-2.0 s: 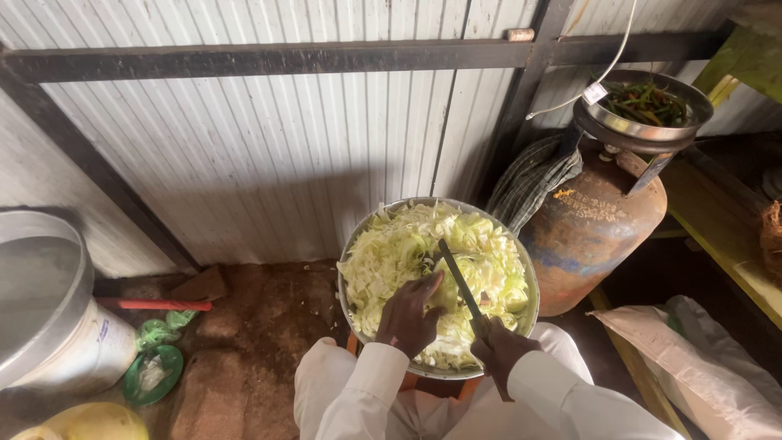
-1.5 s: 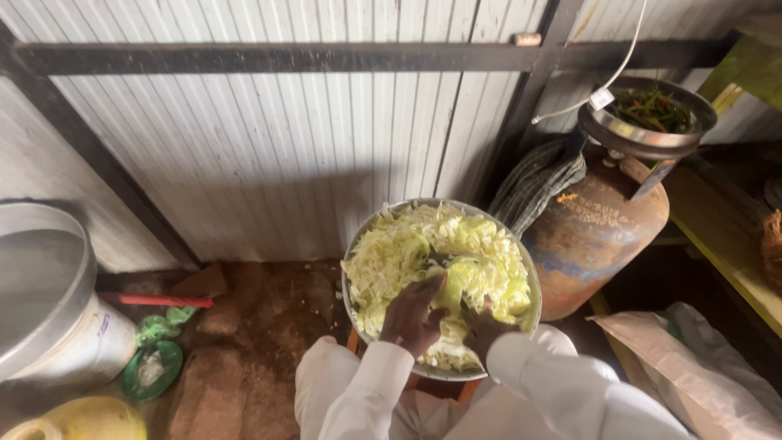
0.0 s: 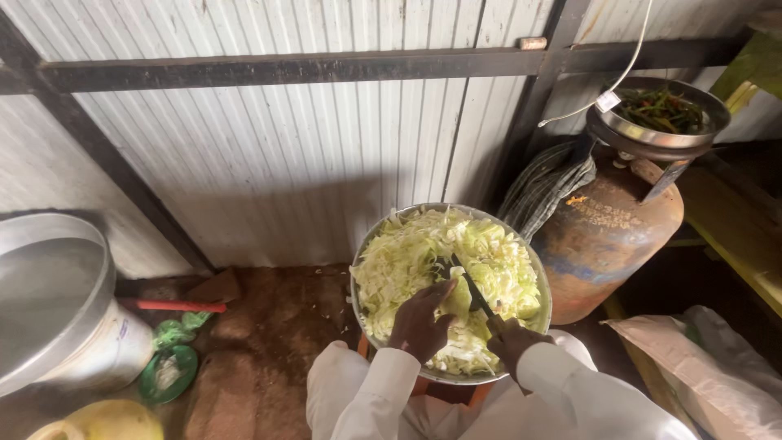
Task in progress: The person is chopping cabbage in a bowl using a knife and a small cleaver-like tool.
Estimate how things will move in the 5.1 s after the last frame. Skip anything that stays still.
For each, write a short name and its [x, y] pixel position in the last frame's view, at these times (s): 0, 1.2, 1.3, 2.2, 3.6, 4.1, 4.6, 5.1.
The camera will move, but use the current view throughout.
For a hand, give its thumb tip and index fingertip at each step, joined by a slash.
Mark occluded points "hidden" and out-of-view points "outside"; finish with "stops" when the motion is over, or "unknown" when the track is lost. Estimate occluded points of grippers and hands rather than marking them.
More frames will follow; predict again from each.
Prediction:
long dark-bladed knife: [479, 301] [456, 274] [465, 312] [475, 334] [468, 304] [469, 303] [459, 289] [468, 316]
right hand: [492, 343]/[491, 330] [474, 350]/[473, 324] [480, 366]/[467, 335] [484, 377]/[484, 360] [478, 354]/[487, 355] [477, 354]/[491, 348] [471, 335]/[482, 327] [475, 349]/[472, 330]

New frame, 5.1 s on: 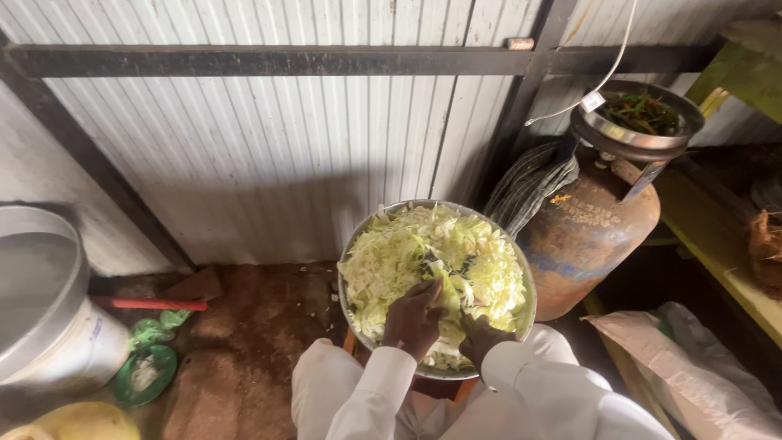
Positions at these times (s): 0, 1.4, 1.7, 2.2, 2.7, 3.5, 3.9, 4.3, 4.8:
long dark-bladed knife: [463, 312] [455, 291] [459, 320] [473, 334] [461, 312] [474, 304] [485, 324] [486, 324] [484, 317]
left hand: [441, 308]/[440, 278] [442, 305]/[439, 284] [433, 303]/[438, 283] [440, 304]/[437, 283] [444, 304]/[445, 288] [450, 305]/[446, 283] [447, 304]/[442, 282] [444, 304]/[436, 280] [451, 290]/[441, 269]
right hand: [470, 344]/[467, 325] [456, 336]/[469, 329] [456, 349]/[460, 330] [474, 372]/[474, 347] [462, 331]/[466, 322] [481, 330]/[486, 322] [507, 370]/[493, 353] [507, 365]/[520, 351] [491, 343]/[498, 350]

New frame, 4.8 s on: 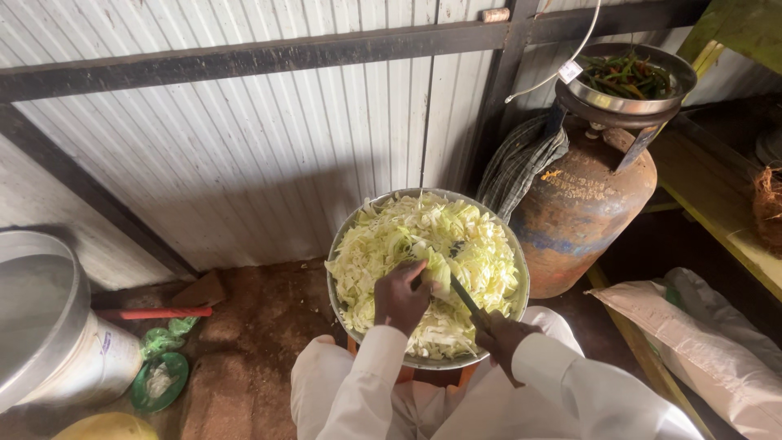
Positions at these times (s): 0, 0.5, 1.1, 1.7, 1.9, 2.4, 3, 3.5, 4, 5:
long dark-bladed knife: [470, 304] [471, 304] [470, 288] [458, 287] [453, 283] [479, 312] [467, 291] [449, 285] [472, 305] [442, 271]
left hand: [434, 280]/[423, 259] [434, 295]/[437, 258] [440, 291]/[433, 252] [440, 294]/[433, 259] [437, 291]/[431, 260] [438, 288]/[425, 258] [427, 288]/[428, 258] [421, 290]/[431, 261] [422, 287]/[429, 262] [421, 283]/[426, 262]
right hand: [478, 331]/[487, 336] [475, 327]/[485, 332] [480, 323]/[483, 326] [464, 325]/[469, 319] [461, 324]/[471, 317] [496, 357]/[509, 343] [474, 331]/[478, 325] [452, 325]/[458, 323] [482, 345]/[483, 328] [453, 313]/[465, 311]

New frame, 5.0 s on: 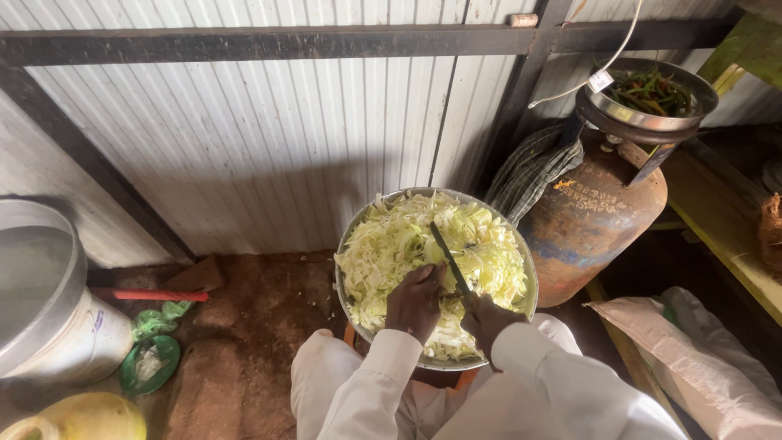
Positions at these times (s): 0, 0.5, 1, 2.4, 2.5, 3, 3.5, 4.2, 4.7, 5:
long dark-bladed knife: [457, 274] [465, 302] [495, 313] [466, 287] [464, 286] [453, 268] [473, 313] [465, 288] [454, 270] [467, 302]
right hand: [466, 316]/[477, 316] [486, 351]/[478, 334] [515, 361]/[525, 358] [471, 338]/[481, 339] [470, 334]/[481, 333] [469, 328]/[466, 319] [476, 342]/[479, 335] [473, 335]/[481, 341] [461, 319]/[475, 316] [471, 348]/[478, 334]

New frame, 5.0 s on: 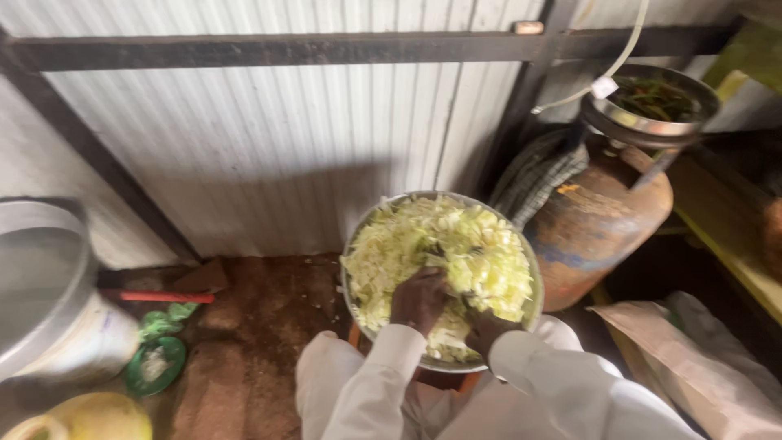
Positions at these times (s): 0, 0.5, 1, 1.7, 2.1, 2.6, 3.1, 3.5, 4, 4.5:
long dark-bladed knife: [468, 304] [480, 304] [465, 289] [465, 300] [477, 305] [464, 297] [449, 275] [472, 317] [463, 295] [458, 289]
left hand: [443, 291]/[445, 279] [436, 284]/[443, 272] [438, 286]/[443, 271] [439, 290]/[443, 278] [432, 282]/[440, 272] stops
right hand: [471, 349]/[479, 336] [490, 350]/[489, 333] [474, 331]/[483, 340] [469, 327]/[469, 311] [494, 356]/[495, 348] [475, 343]/[488, 346] [459, 322]/[475, 319] [485, 356]/[489, 347] [476, 338]/[488, 341] [467, 333]/[478, 333]

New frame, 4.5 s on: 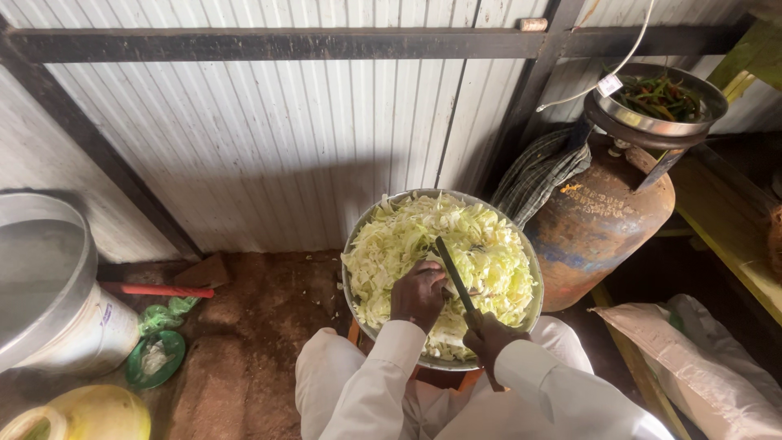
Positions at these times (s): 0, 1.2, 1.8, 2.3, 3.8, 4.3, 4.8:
long dark-bladed knife: [461, 288] [479, 325] [548, 331] [576, 343] [553, 341] stops
handful of shredded cabbage: hidden hidden [467, 264] [474, 268] [440, 242] [433, 243] [433, 252]
left hand: [436, 279]/[444, 276] [449, 279]/[449, 276] [467, 282]/[467, 250] [465, 286]/[478, 263] [439, 242]/[432, 233] [426, 247]/[424, 226] [431, 251]/[425, 235]
right hand: [469, 333]/[480, 334] [486, 373]/[492, 368] [559, 394]/[566, 397] [584, 406]/[589, 412] [564, 403]/[567, 404] stops

